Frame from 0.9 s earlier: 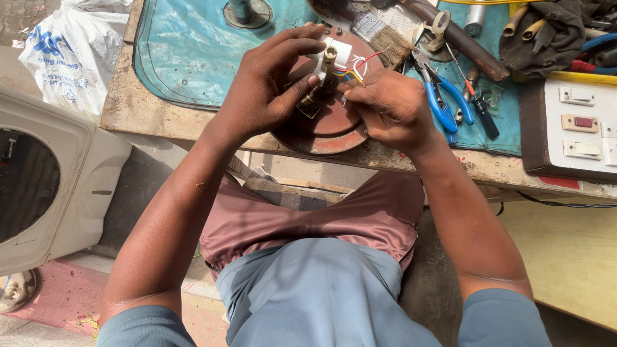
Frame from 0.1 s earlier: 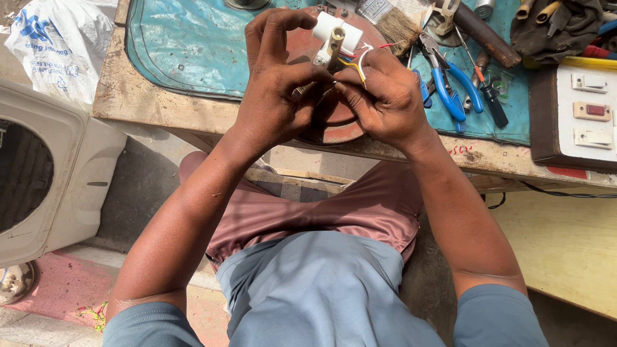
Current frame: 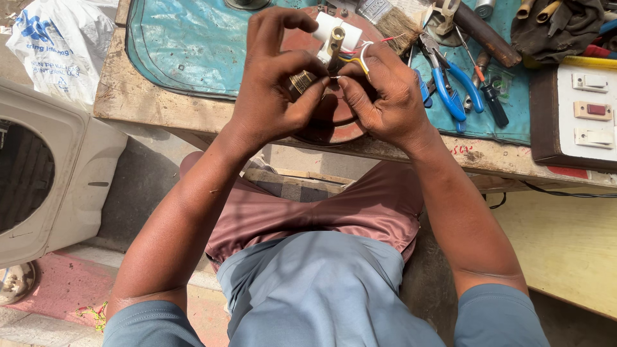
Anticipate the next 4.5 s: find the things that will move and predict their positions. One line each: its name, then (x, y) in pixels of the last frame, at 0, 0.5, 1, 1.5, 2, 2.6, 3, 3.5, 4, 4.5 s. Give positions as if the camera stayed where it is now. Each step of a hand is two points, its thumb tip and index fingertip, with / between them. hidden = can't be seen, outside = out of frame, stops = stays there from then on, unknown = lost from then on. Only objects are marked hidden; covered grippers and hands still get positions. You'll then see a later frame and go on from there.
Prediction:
black-handled screwdriver with orange sleeve: (481, 77) (481, 77) (481, 77) (481, 77) (481, 77) (483, 75) (457, 118) (391, 117) stops
left hand: (325, 83)/(318, 65) (332, 65)/(334, 44) (317, 60)/(316, 56) (324, 69)/(321, 48) (337, 82)/(367, 37) (348, 56)/(349, 48) (336, 53)/(334, 53) (333, 50)/(332, 51) (336, 49)/(337, 50) (341, 49)/(343, 52)
right hand: (340, 83)/(347, 72) (348, 73)/(353, 65) (349, 76)/(350, 67) (346, 73)/(350, 64) (351, 67)/(356, 57) (492, 108)/(505, 98) (485, 154)/(495, 144) (421, 151)/(431, 139) (425, 144)/(428, 134) (420, 145)/(431, 136)

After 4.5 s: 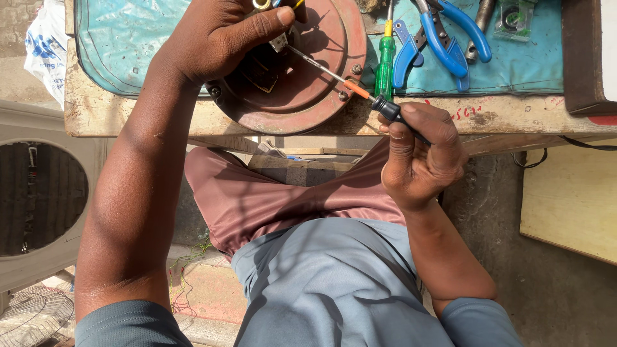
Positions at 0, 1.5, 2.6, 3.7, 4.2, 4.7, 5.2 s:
black-handled screwdriver with orange sleeve: (360, 92) (357, 96) (406, 8) stops
left hand: (283, 18)/(293, 19) (289, 18)/(295, 17) (284, 21)/(295, 22) (279, 13)/(295, 8) (273, 20)/(302, 5) (268, 23)/(298, 3) (263, 23)/(284, 12)
right hand: (396, 121)/(408, 109) (380, 120)/(398, 117) (308, 39)/(296, 19) (320, 46)/(296, 21) (305, 52)/(295, 25) (309, 60)/(290, 33) (307, 59)/(292, 41)

